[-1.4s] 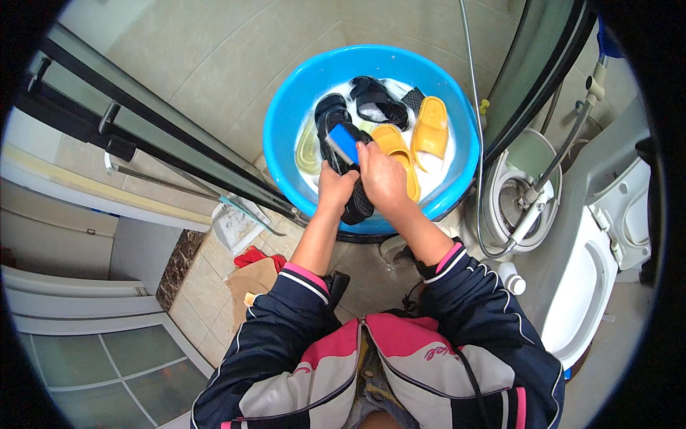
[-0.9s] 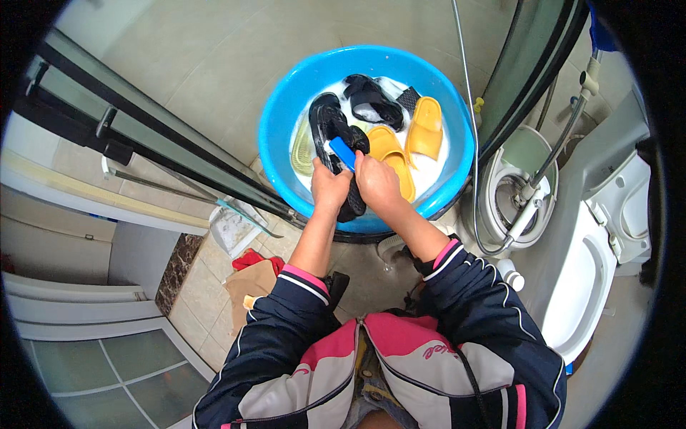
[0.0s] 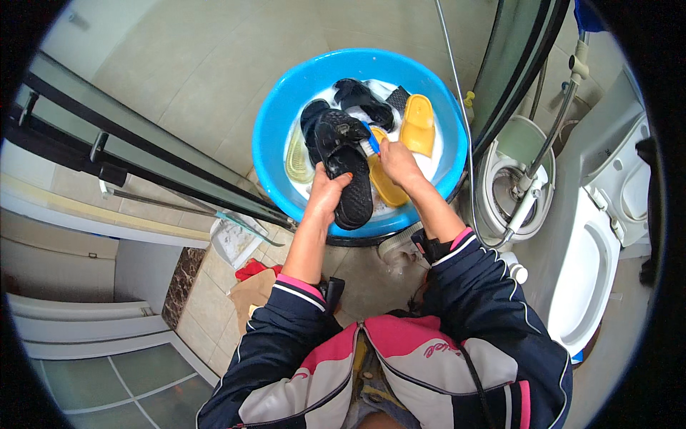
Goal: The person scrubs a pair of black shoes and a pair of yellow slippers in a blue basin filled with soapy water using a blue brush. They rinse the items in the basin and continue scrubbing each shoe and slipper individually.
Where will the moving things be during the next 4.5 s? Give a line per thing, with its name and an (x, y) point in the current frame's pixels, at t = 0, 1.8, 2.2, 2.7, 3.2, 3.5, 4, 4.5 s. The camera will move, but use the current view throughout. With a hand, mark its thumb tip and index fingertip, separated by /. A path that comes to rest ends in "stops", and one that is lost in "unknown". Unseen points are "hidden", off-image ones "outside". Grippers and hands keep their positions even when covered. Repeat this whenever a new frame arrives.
black slide slipper: (344, 166) (340, 158) (362, 163) (368, 175) (364, 175) (344, 143) (335, 145) (350, 153)
blue scrub brush with red handle: (372, 140) (361, 143) (373, 128) (405, 118) (394, 125) (391, 125) (366, 142) (373, 147)
left hand: (352, 175)/(341, 160) (347, 172)/(327, 148) (359, 184)/(352, 151) (355, 200)/(360, 157) (341, 195)/(352, 167) (313, 160)/(353, 147) (317, 156)/(347, 148) (338, 164)/(351, 159)
right hand: (380, 142)/(386, 155) (379, 148)/(386, 157) (388, 130)/(389, 149) (420, 119)/(420, 135) (409, 127)/(409, 137) (396, 132)/(399, 143) (376, 144)/(378, 161) (381, 142)/(386, 161)

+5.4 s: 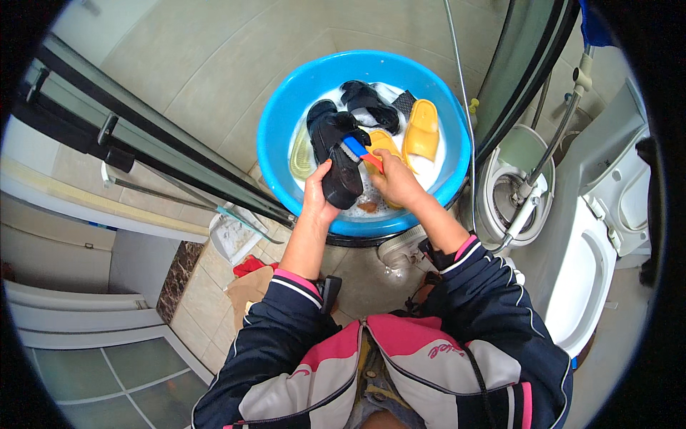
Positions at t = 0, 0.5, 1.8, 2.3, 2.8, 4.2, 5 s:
black slide slipper: (337, 157) (365, 173) (338, 169) (358, 174) (343, 197) (336, 135) (321, 143)
blue scrub brush with red handle: (361, 153) (383, 139) (356, 169) (401, 131) (406, 133) (368, 201) (368, 201)
left hand: (329, 160)/(344, 157) (363, 176)/(366, 160) (338, 171)/(345, 165) (366, 195)/(342, 160) (348, 202)/(346, 169) (344, 180)/(304, 142) (340, 185)/(298, 144)
right hand: (372, 167)/(377, 157) (390, 167)/(393, 165) (373, 190)/(375, 185) (420, 147)/(424, 147) (426, 146)/(429, 151) (369, 137)/(351, 159) (361, 118)/(345, 118)

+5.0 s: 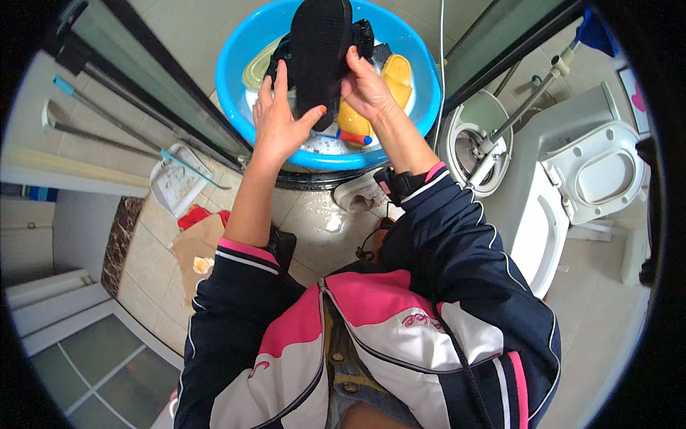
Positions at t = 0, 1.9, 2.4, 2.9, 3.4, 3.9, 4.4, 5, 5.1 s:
black slide slipper: (319, 56) (465, 327) (465, 327) hidden hidden hidden hidden hidden hidden
blue scrub brush with red handle: (343, 134) (343, 134) (343, 134) (343, 134) (340, 139) (349, 74) (323, 97) (354, 54) (360, 46)
yellow slide slipper: (355, 116) (355, 116) (355, 116) (355, 116) (355, 116) (355, 116) (343, 122) (334, 77) (333, 64)
left hand: (318, 111)/(279, 65) (297, 134)/(285, 113) (317, 130)/(309, 105) (290, 126)/(285, 109) (292, 122)/(283, 104) (293, 124)/(283, 105) (297, 123)/(287, 104) (305, 114)/(286, 94) (307, 113)/(282, 90)
right hand: (351, 47)/(331, 46) (506, 335)/(506, 333) (506, 165)/(497, 159) (386, 169)/(384, 176) (351, 150)/(352, 143) (355, 94)/(357, 82) (342, 107)/(343, 101) (354, 73)/(356, 63) (353, 64)/(356, 53)

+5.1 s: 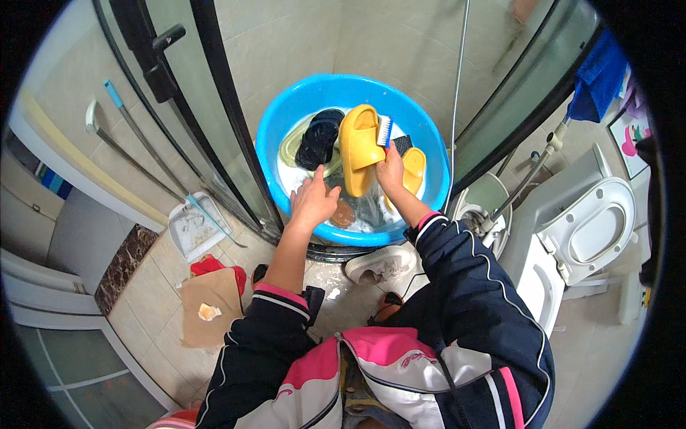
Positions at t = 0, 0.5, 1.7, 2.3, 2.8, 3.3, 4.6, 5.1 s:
blue scrub brush with red handle: (385, 135) (389, 155) (356, 167) (407, 148) (437, 148) (408, 149) (349, 162) (343, 166)
yellow slide slipper: (360, 149) (355, 158) (349, 153) (366, 169) (378, 156) (367, 160) stops
left hand: (336, 191)/(316, 167) (348, 185)/(337, 157) (316, 183)/(332, 154) (339, 193)/(357, 168) (336, 166)/(334, 156) (347, 184)/(349, 167) (339, 169)/(341, 162) (331, 164)/(338, 159)
right hand: (377, 150)/(380, 141) (368, 170)/(365, 163) (379, 166)/(379, 178) (394, 150)/(396, 170) (422, 155)/(423, 164) (416, 153)/(411, 168) (371, 166)/(373, 176) (363, 169)/(367, 179)

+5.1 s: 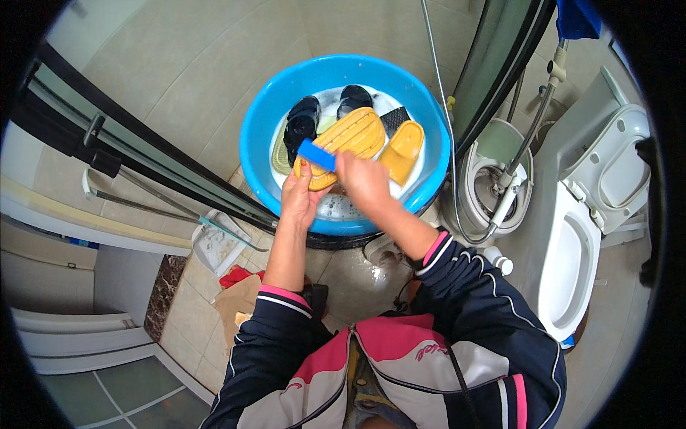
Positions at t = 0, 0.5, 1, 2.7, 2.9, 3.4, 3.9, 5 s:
blue scrub brush with red handle: (322, 158) (317, 164) (313, 170) (308, 183) (356, 132) (373, 119) (344, 142) (386, 119)
yellow slide slipper: (342, 147) (339, 148) (326, 143) (323, 140) (324, 136) (324, 138) (327, 140) (347, 121)
left hand: (307, 159)/(317, 151) (299, 160)/(314, 151) (283, 162)/(298, 152) (282, 161)/(300, 150) (287, 158)/(302, 146) (282, 162)/(298, 149) (285, 163)/(299, 153) (350, 184)/(346, 147)
right hand: (345, 155)/(353, 163) (342, 159)/(351, 167) (337, 161)/(349, 171) (327, 174)/(338, 184) (366, 139)/(372, 148) (385, 123)/(389, 137) (357, 145)/(364, 156) (364, 130)/(366, 137)

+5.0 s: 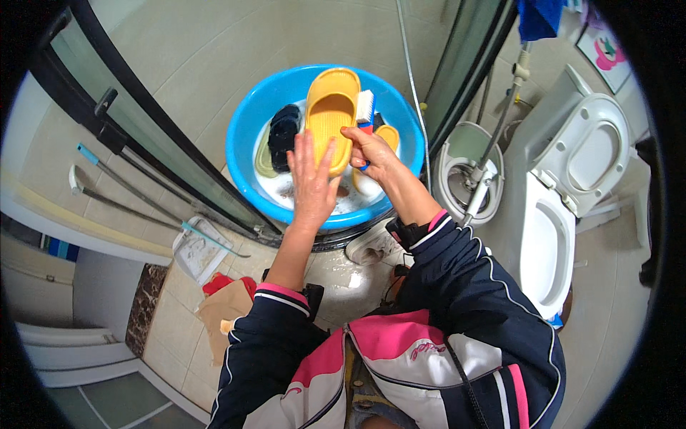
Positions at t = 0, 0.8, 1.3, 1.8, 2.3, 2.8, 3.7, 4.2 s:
blue scrub brush with red handle: (366, 118) (577, 287) (527, 364) (455, 144) (361, 142) (346, 97) (369, 135) (327, 144)
yellow slide slipper: (331, 120) (585, 258) (500, 345) hidden hidden hidden hidden hidden
yellow slide slipper: (382, 147) (382, 147) (382, 147) (382, 147) (372, 162) (324, 127) (304, 135) (326, 141)
left hand: (334, 177)/(331, 141) (312, 196)/(308, 173) (315, 199)/(311, 179) (322, 199)/(319, 181) (309, 193)/(304, 178) (313, 179)/(291, 159) (314, 154)/(298, 147) (326, 158)/(312, 144)
right hand: (346, 129)/(347, 135) (574, 267)/(568, 265) (534, 348)/(529, 348) (449, 157)/(447, 161) (366, 153)/(377, 152) (337, 106)/(347, 109) (365, 141)/(363, 157) (342, 142)/(349, 152)

